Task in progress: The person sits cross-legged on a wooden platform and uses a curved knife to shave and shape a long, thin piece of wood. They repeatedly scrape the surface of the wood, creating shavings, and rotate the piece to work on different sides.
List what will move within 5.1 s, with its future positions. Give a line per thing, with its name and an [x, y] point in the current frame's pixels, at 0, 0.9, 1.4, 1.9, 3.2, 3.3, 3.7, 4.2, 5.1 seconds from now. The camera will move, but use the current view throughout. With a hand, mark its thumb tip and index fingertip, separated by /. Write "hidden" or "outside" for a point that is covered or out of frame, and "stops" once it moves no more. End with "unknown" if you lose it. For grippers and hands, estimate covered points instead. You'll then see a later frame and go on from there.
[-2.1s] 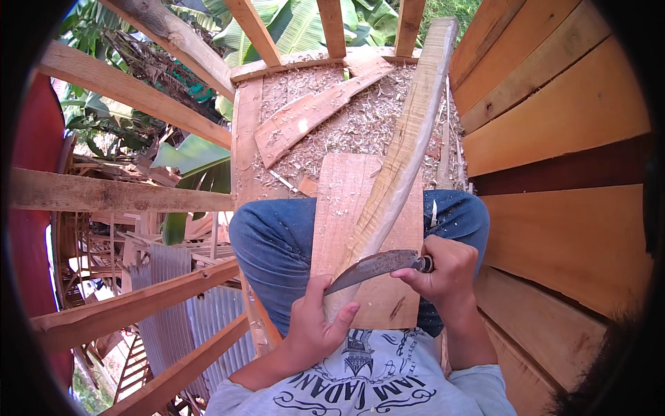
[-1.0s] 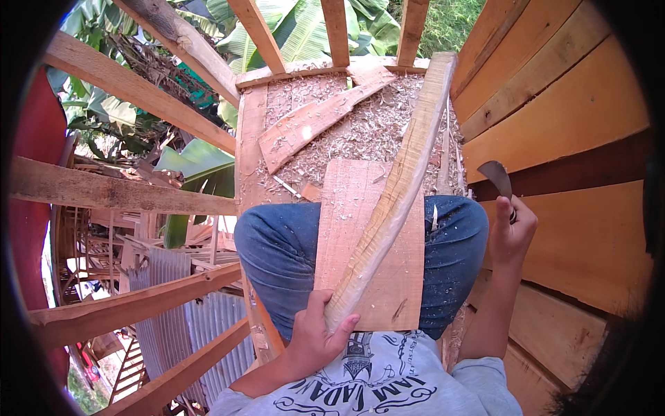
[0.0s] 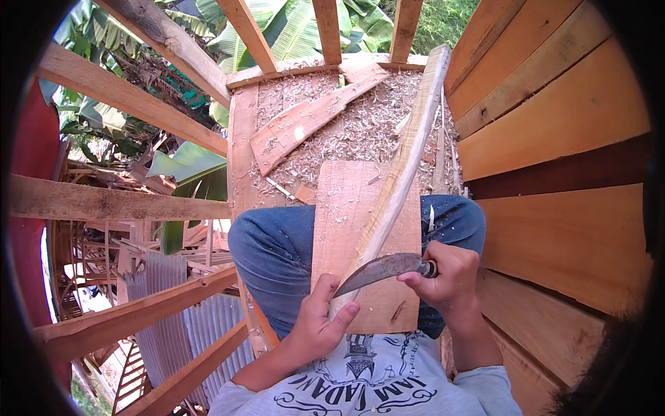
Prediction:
long thin piece of wood: [401, 182] [402, 188] [382, 193] [420, 209] [350, 182] [345, 177] [432, 239] [406, 216] [407, 205]
curved knife: [395, 265] [409, 248] [501, 183] [466, 176] [476, 198] [373, 262] [510, 153] [437, 206] [387, 274]
left hand: [359, 304]/[348, 286] [363, 316]/[350, 301] [344, 316]/[344, 303] [361, 329]/[355, 315] [319, 307]/[326, 298] [313, 299]/[327, 293] [352, 343]/[351, 331] [348, 331]/[346, 319] [345, 327]/[352, 329]
right hand: [390, 279]/[436, 269] [398, 262]/[451, 251] [496, 200]/[501, 225] [459, 191]/[472, 215] [471, 221]/[460, 247] [378, 274]/[411, 271] [508, 170]/[503, 203] [442, 215]/[462, 229] [401, 274]/[439, 268]

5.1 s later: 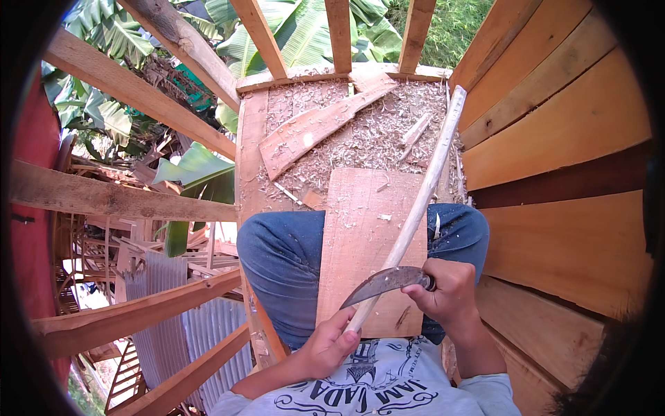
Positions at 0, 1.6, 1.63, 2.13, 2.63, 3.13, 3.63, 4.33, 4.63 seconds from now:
long thin piece of wood: [418, 212] [413, 209] [409, 207] [386, 213] [397, 210] [398, 209] [362, 193] [373, 212] [383, 218]
curved knife: [397, 278] [419, 253] [416, 251] [459, 222] [474, 210] [423, 200] [457, 159] [395, 215] [425, 196]
left hand: [355, 329]/[360, 332] [368, 321]/[349, 303] [368, 321]/[349, 303] [355, 318]/[346, 307] [359, 323]/[351, 313] [356, 319]/[349, 306] [339, 307]/[333, 292] [322, 286]/[323, 269] [322, 288]/[324, 271]
right hand: [411, 278]/[446, 273] [412, 260]/[456, 253] [411, 260]/[456, 252] [458, 234]/[477, 248] [469, 226]/[480, 243] [422, 207]/[452, 216] [463, 174]/[474, 190] [416, 248]/[413, 225] [430, 247]/[429, 222]

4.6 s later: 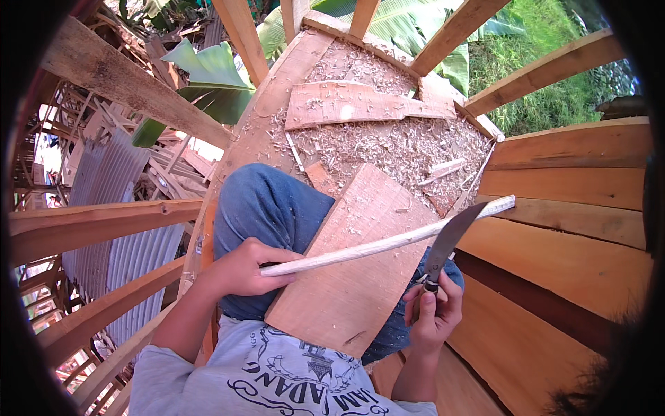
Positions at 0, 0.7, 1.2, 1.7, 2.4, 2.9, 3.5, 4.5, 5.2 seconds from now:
long thin piece of wood: [389, 243] [389, 250] [388, 243] [385, 230] [411, 215] [415, 253] [422, 265] [420, 237] [424, 248]
curved knife: [442, 250] [444, 264] [367, 269] [379, 254] [381, 274] [504, 269] [492, 250] [388, 289] [431, 270]
left hand: [291, 281]/[302, 263] [289, 281]/[302, 265] [290, 278]/[294, 265] [291, 273]/[294, 260] [316, 312]/[308, 297] [324, 342]/[311, 328] [328, 354]/[316, 337] [335, 351]/[322, 333] [324, 343]/[312, 326]
right hand: [420, 297]/[431, 274] [418, 313]/[431, 288] [367, 299]/[380, 293] [393, 277]/[407, 277] [384, 289]/[407, 299] [487, 281]/[474, 300] [473, 271]/[463, 290] [394, 300]/[418, 313] [432, 285]/[443, 305]

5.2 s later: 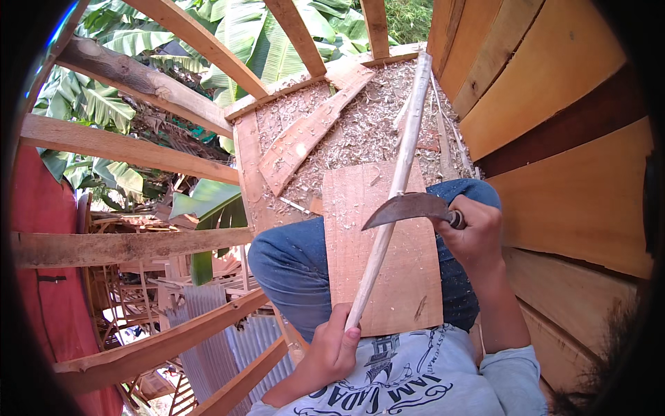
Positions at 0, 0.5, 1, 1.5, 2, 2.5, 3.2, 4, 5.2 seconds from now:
long thin piece of wood: [397, 194] [402, 207] [396, 205] [400, 204] [396, 206] [400, 203] [299, 200] [299, 201] [358, 196]
curved knife: [419, 206] [416, 208] [391, 254] [421, 196] [407, 208] [422, 196] [429, 266] [431, 263] [369, 229]
left hand: [359, 325]/[358, 318] [357, 327]/[356, 317] [354, 329]/[354, 316] [355, 323]/[355, 313] [358, 321]/[356, 310] [354, 320]/[353, 312] [310, 300]/[313, 294] [309, 294]/[311, 294] [332, 293]/[328, 281]
right hand: [428, 217]/[463, 224] [419, 225]/[457, 227] [396, 255]/[434, 247] [411, 225]/[442, 225] [403, 231]/[435, 224] [429, 197]/[451, 203] [427, 299]/[445, 286] [439, 292]/[445, 284] [381, 240]/[402, 233]

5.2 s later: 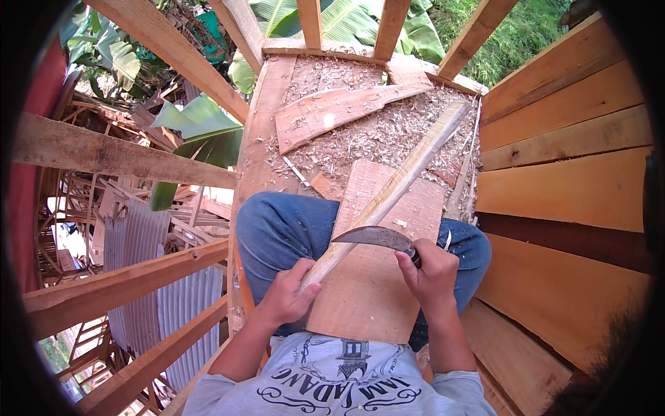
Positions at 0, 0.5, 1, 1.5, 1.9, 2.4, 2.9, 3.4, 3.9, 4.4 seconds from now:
long thin piece of wood: [383, 200] [396, 202] [402, 206] [394, 207] [389, 211] [383, 198] [387, 209] [380, 217] [402, 199] [406, 202]
curved knife: [384, 237] [450, 194] [479, 195] [539, 170] [484, 150] [425, 180] [468, 174] [449, 196] [424, 222] [456, 216]
left hand: [319, 285]/[316, 269] [325, 288]/[319, 270] [334, 281]/[327, 267] [338, 279]/[330, 265] [335, 282]/[327, 268] [337, 274]/[330, 260] [339, 276]/[330, 264] [340, 278]/[329, 265] [336, 285]/[325, 269] [334, 285]/[323, 270]
right hand: [394, 253]/[413, 253] [451, 213]/[464, 228] [474, 209]/[480, 225] [522, 180]/[516, 191] [477, 174]/[477, 196] [426, 191]/[438, 201] [474, 166]/[470, 187] [473, 182]/[466, 201] [426, 248]/[432, 238] [454, 236]/[458, 233]

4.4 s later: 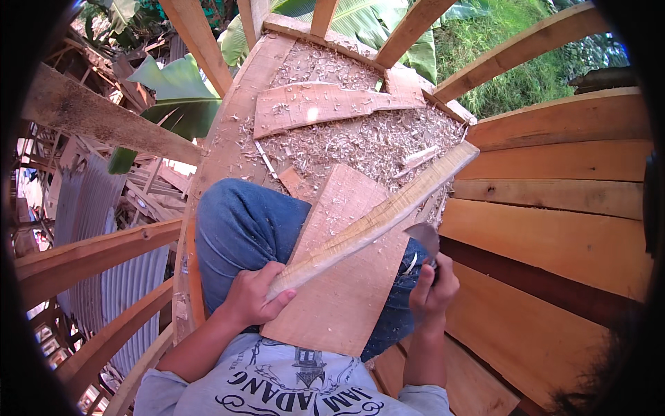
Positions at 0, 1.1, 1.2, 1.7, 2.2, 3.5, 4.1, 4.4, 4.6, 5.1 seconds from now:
long thin piece of wood: [379, 218] [372, 223] [365, 223] [367, 220] [370, 220] [363, 212] stops
curved knife: [428, 241] [397, 256] [355, 260] [376, 250] [346, 262] [437, 211] [352, 253] [365, 240] [522, 222] [374, 242]
right hand: [424, 261]/[427, 258] [409, 266]/[415, 267] [369, 272]/[382, 270] [393, 257]/[406, 257] [371, 272]/[383, 270] [435, 235]/[433, 245] [364, 268]/[383, 269] [398, 240]/[412, 250] [506, 238]/[493, 257] [391, 243]/[410, 252]

